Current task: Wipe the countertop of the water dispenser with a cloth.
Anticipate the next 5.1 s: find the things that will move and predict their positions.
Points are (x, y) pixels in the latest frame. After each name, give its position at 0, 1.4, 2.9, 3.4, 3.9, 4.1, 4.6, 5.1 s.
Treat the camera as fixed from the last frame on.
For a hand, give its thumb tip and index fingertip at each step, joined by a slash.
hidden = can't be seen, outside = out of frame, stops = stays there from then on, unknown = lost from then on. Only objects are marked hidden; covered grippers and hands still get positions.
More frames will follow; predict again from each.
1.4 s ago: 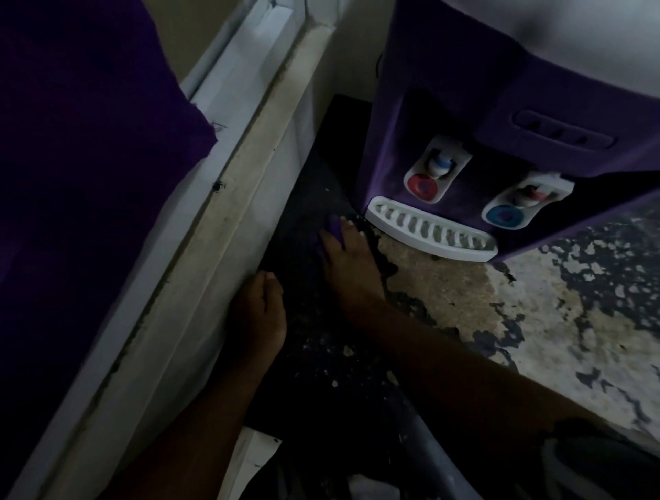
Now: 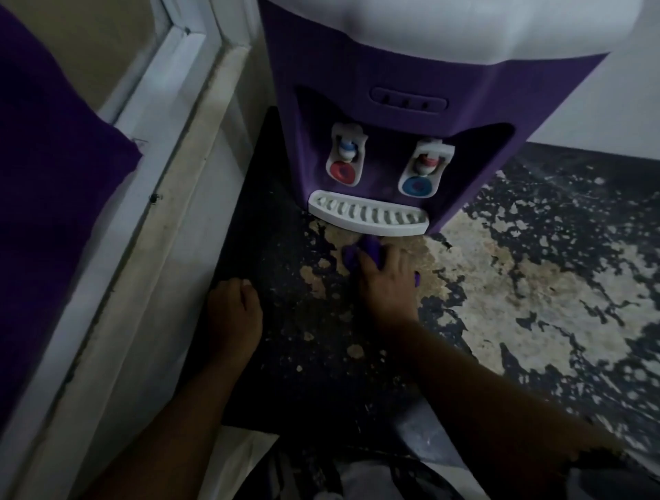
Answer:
purple cloth: (368, 254) (385, 257) (402, 265) (445, 259) (561, 291) (569, 257) (543, 255) (556, 256)
left hand: (243, 283)/(246, 299) (244, 285)/(244, 303) (298, 285)/(298, 302) (335, 290)/(331, 311) (427, 289)/(418, 301) (440, 292)/(433, 302) (444, 299)/(435, 307) (444, 292)/(431, 299)
right hand: (361, 270)/(367, 247) (377, 271)/(388, 241) (385, 274)/(396, 254) (439, 263)/(447, 250) (559, 293)/(556, 280) (565, 256)/(573, 241) (532, 276)/(543, 247) (544, 276)/(566, 248)

